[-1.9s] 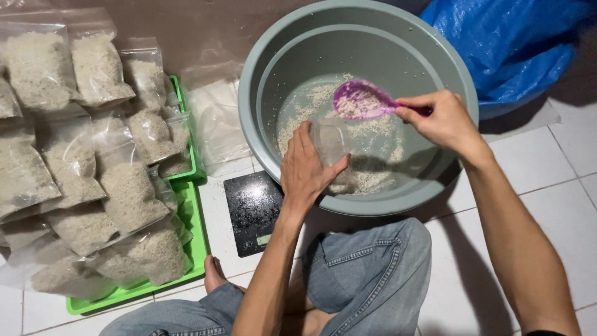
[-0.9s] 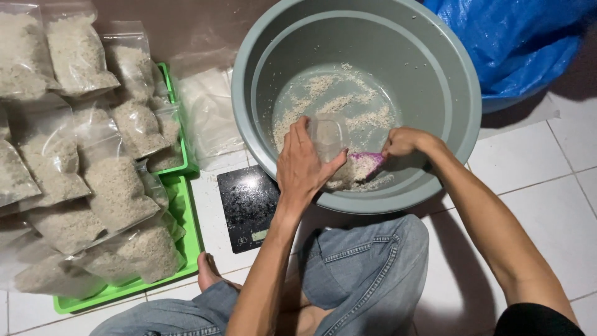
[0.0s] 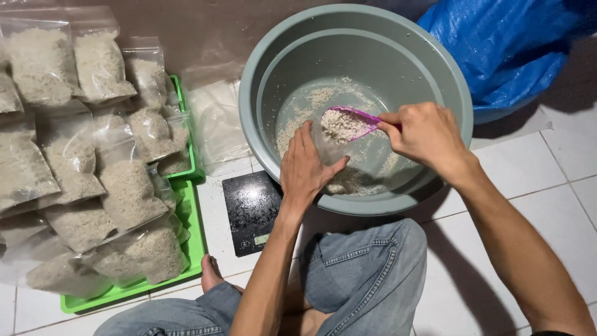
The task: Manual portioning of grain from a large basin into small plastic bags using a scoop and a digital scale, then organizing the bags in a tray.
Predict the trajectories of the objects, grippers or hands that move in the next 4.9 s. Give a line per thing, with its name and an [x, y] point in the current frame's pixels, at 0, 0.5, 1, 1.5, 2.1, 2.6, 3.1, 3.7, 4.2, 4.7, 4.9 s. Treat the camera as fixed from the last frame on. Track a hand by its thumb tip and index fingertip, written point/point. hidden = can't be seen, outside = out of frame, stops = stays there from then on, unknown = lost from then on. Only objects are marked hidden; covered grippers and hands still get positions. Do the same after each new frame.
purple plastic scoop: [357, 122] [357, 123] [356, 127] [380, 106] [350, 135] [368, 112] [361, 120] [360, 123] [385, 127] [362, 154] [365, 134]
right hand: [389, 128]/[384, 122] [383, 130]/[380, 124] [382, 133]/[380, 129] [398, 112]/[402, 118] [357, 137]/[354, 135] [395, 121]/[387, 124] [390, 129]/[383, 119] [387, 131]/[383, 125] [402, 128]/[404, 132] [375, 152]/[374, 153] [385, 137]/[384, 147]

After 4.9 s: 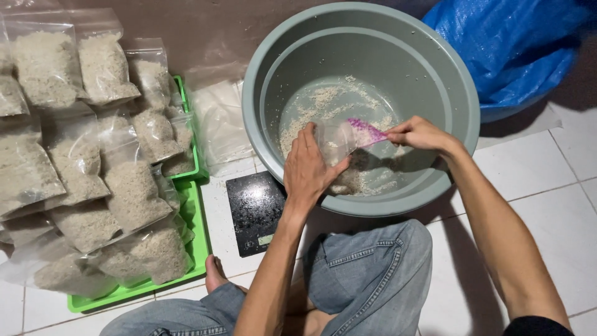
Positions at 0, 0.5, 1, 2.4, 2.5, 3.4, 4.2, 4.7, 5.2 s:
purple plastic scoop: [370, 134] [368, 118] [366, 124] [368, 164] [367, 157] [367, 124] [383, 135] [364, 149] [372, 112]
right hand: [391, 137]/[390, 147] [397, 127]/[390, 119] [392, 134]/[389, 125] [382, 157]/[380, 159] [383, 154]/[380, 155] [394, 132]/[389, 123] [396, 136]/[403, 134] [378, 149]/[373, 147] [402, 126]/[396, 114]

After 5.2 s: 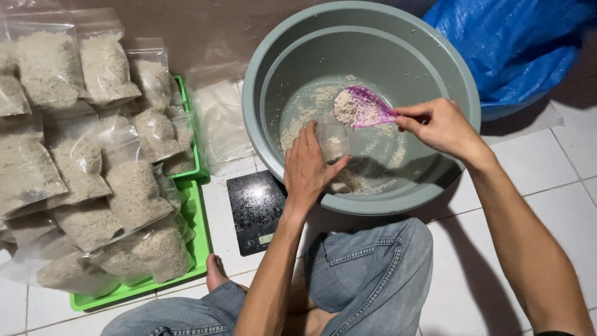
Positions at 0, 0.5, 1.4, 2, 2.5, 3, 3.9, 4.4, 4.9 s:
purple plastic scoop: [370, 110] [367, 121] [350, 155] stops
clear zip bag of grain: [334, 149] [333, 150] [338, 149] [310, 142] [313, 145] [322, 126] [317, 120] [238, 173] [250, 189]
left hand: [349, 158]/[315, 121] [349, 158]/[316, 121] [321, 135]/[318, 125] [272, 135]/[269, 128] [276, 137]/[273, 128] [296, 143]/[281, 119] [302, 113]/[301, 113] [217, 170]/[213, 169] [236, 191]/[233, 186]
right hand: [400, 124]/[394, 112] [395, 134]/[392, 126] [362, 156]/[358, 123] [337, 131]/[332, 134] [338, 132]/[336, 134] [347, 113]/[348, 117] [342, 102]/[344, 100] [259, 154]/[259, 148] [267, 179]/[262, 167]

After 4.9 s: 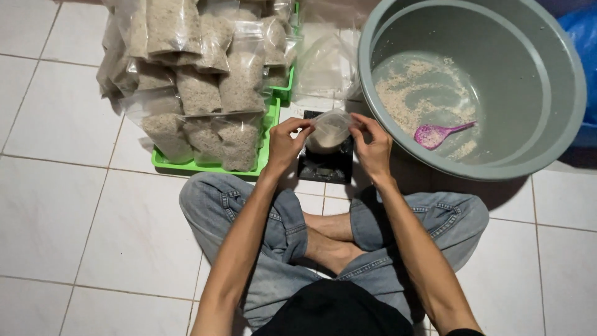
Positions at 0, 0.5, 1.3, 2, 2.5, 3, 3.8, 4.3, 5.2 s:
left hand: [314, 130]/[315, 123] [297, 143]/[303, 133] [295, 146]/[301, 135] [327, 142]/[325, 121] [318, 122]/[316, 121] [316, 119]/[314, 116] [311, 122]/[308, 117] [305, 120]/[303, 116] [314, 120]/[314, 120]
right hand: [349, 128]/[351, 114] [358, 148]/[362, 127] [357, 147]/[357, 140] [326, 142]/[333, 122] [326, 119]/[328, 122] [320, 123]/[326, 120] [319, 121]/[325, 116] [317, 122]/[325, 117] [318, 126]/[327, 121]

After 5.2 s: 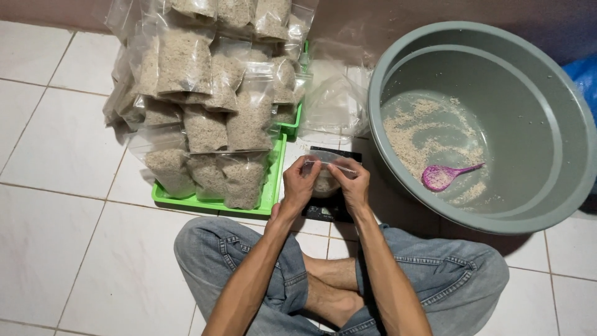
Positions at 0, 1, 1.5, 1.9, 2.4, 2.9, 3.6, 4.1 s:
clear zip bag of grain: [326, 175] [327, 175] [327, 174] [328, 174] [339, 171] [331, 169] [246, 61] [256, 69]
left hand: [322, 163]/[322, 161] [322, 162]/[321, 159] [321, 162]/[320, 160] [321, 162]/[320, 160] [336, 176]/[323, 153] [335, 198]/[307, 159] [261, 73]/[223, 44] [285, 80]/[251, 44]
right hand: [325, 167]/[334, 162] [341, 167]/[345, 165] [348, 166]/[351, 166] [340, 172]/[344, 163] [327, 191]/[344, 172] [335, 185]/[339, 175] [339, 191]/[340, 175] [337, 199]/[337, 184]

